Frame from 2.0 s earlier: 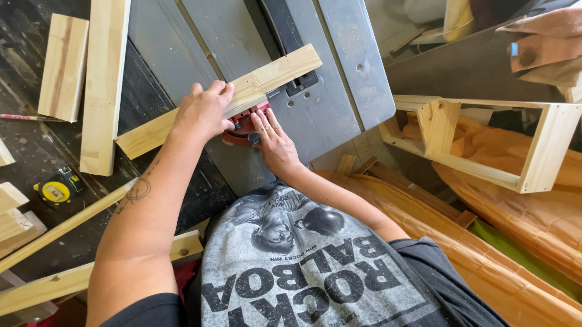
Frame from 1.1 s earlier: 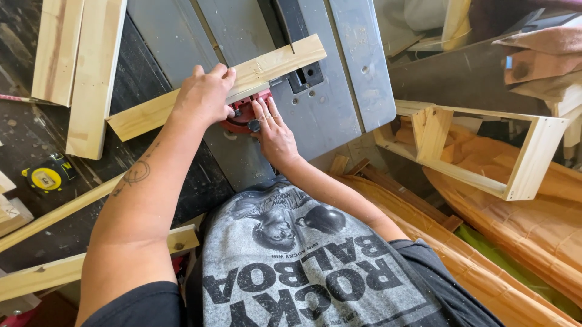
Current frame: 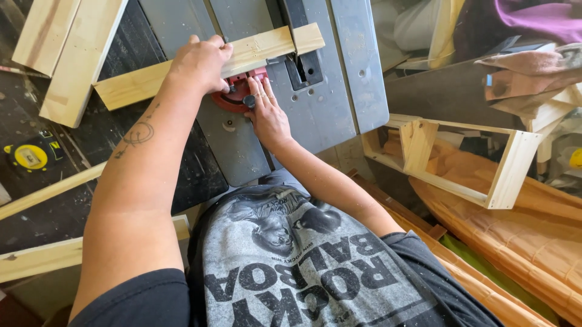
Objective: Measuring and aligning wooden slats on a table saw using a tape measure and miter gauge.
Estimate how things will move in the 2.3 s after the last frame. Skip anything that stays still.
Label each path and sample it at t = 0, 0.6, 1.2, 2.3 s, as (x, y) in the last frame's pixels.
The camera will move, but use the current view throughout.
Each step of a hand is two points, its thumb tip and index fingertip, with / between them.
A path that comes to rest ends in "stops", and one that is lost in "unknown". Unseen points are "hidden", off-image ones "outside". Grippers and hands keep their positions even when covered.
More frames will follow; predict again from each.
short pine slat: (200, 68) (224, 117) (229, 118) (211, 102)
small wooden offcut block: (309, 38) (309, 38) (291, 118) hidden
red miter gauge: (239, 90) (265, 133) (233, 136) (257, 138)
left hand: (230, 91)/(229, 46) (250, 139)/(251, 100) (292, 127)/(270, 102) (160, 154)/(149, 120)
right hand: (248, 111)/(251, 79) (335, 62)/(335, 15) (303, 126)/(307, 102) (265, 157)/(264, 145)

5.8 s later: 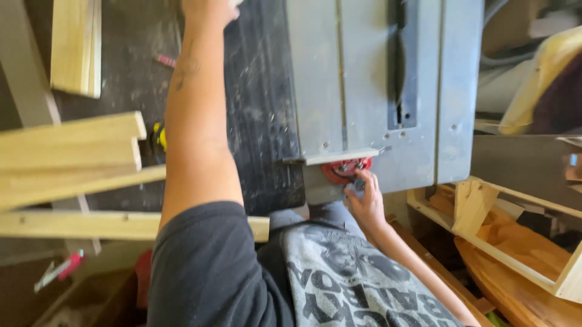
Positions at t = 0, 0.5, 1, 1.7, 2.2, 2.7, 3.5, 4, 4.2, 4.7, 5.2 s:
red miter gauge: (346, 168) (348, 163) (347, 147) (347, 147) (347, 147) (346, 164) (347, 169) stops
bunch of short pine boards: (235, 4) outside outside outside hidden hidden hidden hidden hidden hidden hidden
long knotty pine slat: (100, 225) (100, 225) (100, 225) (100, 225) (100, 225) (100, 225) (104, 222) (124, 228) (140, 215) (119, 215) (122, 213)
left hand: (226, 28)/outside outside outside outside unknown
right hand: (347, 190)/(357, 171) (346, 203)/(361, 196) (349, 190)/(358, 197) (344, 192)/(356, 199) (350, 185)/(360, 186) (355, 199)/(366, 186) (265, 216)/(263, 177) (262, 225)/(272, 222) (266, 212)/(272, 232) (293, 214)/(290, 210) (308, 202)/(304, 200)

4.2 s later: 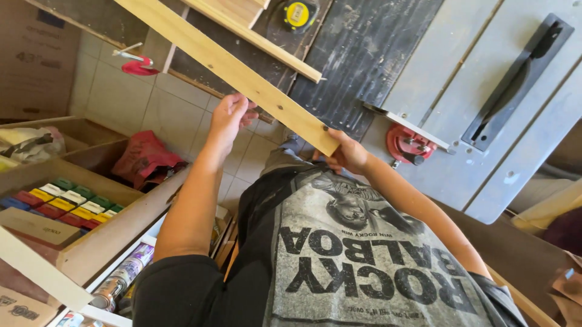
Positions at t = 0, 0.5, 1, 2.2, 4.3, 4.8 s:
long knotty pine slat: (218, 62) (222, 53) (225, 50) (200, 36) outside outside
pine slat with nails in its end: (246, 35) (246, 35) (246, 35) (246, 35) (246, 35) (170, 8)
left hand: (245, 98)/(245, 96) (273, 103)/(269, 100) (293, 104)/(285, 55) (246, 89)/(261, 70) outside (170, 7)/(170, 2)
right hand: (328, 131)/(315, 155) (344, 151)/(337, 150) (360, 151)/(353, 150) (401, 160)/(408, 161) (326, 137)/(326, 139) (315, 81)/(316, 78)

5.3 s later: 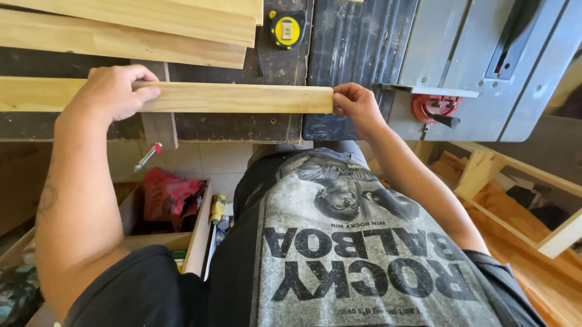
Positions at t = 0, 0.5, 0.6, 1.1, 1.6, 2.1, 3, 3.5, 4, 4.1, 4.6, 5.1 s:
red miter gauge: (436, 106) (436, 106) (436, 106) (436, 106) (436, 106) (426, 120) (419, 116) (438, 119) (431, 117) stops
pine slat with nails in its end: (159, 96) (185, 98) (186, 95) (221, 93) (446, 68) (386, 84) (387, 86) (386, 82) (375, 96) (372, 94) (367, 92) (367, 84)
left hand: (153, 89)/(155, 88) (194, 90)/(179, 83) (162, 79)/(140, 66) (180, 105)/(155, 54) (550, 99)/(514, 66) (433, 101)/(423, 84) (409, 122)/(435, 77) (354, 81)/(370, 64) (288, 100)/(275, 89) (252, 108)/(230, 96) (244, 104)/(236, 94) (254, 94)/(240, 83)
right hand: (334, 96)/(332, 93) (360, 111)/(361, 111) (369, 118)/(367, 117) (383, 150)/(378, 142) (430, 124)/(446, 114) (419, 137)/(428, 126) (417, 130)/(429, 124) (435, 131)/(449, 129) (377, 100)/(388, 90) (377, 99)/(388, 92) (379, 96)/(383, 94) (370, 87)/(373, 80)

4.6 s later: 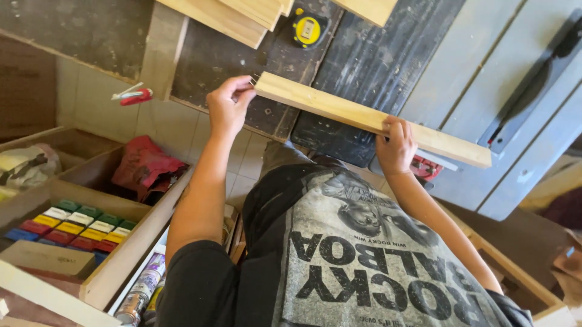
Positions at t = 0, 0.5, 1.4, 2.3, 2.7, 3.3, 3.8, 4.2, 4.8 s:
pine slat with nails in its end: (371, 120) (373, 114) (369, 123) (343, 108) (347, 62) (358, 71) (332, 70) (345, 59) (332, 61)
yellow and black tape measure: (308, 30) (308, 30) (308, 30) (308, 30) (308, 30) (308, 30) (308, 30) (308, 30) (297, 30)
left hand: (254, 91)/(250, 77) (266, 82)/(257, 63) (283, 98)/(286, 88) (241, 156)/(230, 127) (246, 123)/(235, 92) (318, 163)/(324, 150) (245, 136)/(233, 120) (231, 118)/(225, 91) (233, 125)/(221, 106)
right hand: (381, 132)/(386, 129) (376, 119)/(380, 113) (370, 124)/(377, 124) (316, 123)/(318, 127) (337, 169)/(341, 168) (398, 238)/(398, 233) (397, 225)/(397, 220) (314, 150)/(315, 146) (291, 49)/(302, 7)

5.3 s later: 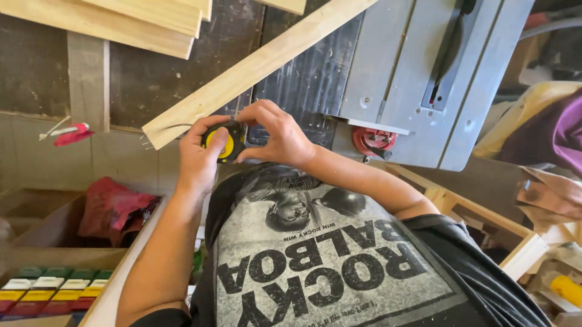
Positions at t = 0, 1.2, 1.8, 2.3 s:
yellow and black tape measure: (223, 142) (289, 85) outside (261, 126)
left hand: (224, 131)/(223, 118) (233, 125)/(232, 115) (181, 104)/(185, 107) (262, 129)/(212, 84)
right hand: (234, 164)/(234, 118) (289, 108)/(280, 87) outside (244, 104)/(240, 114)

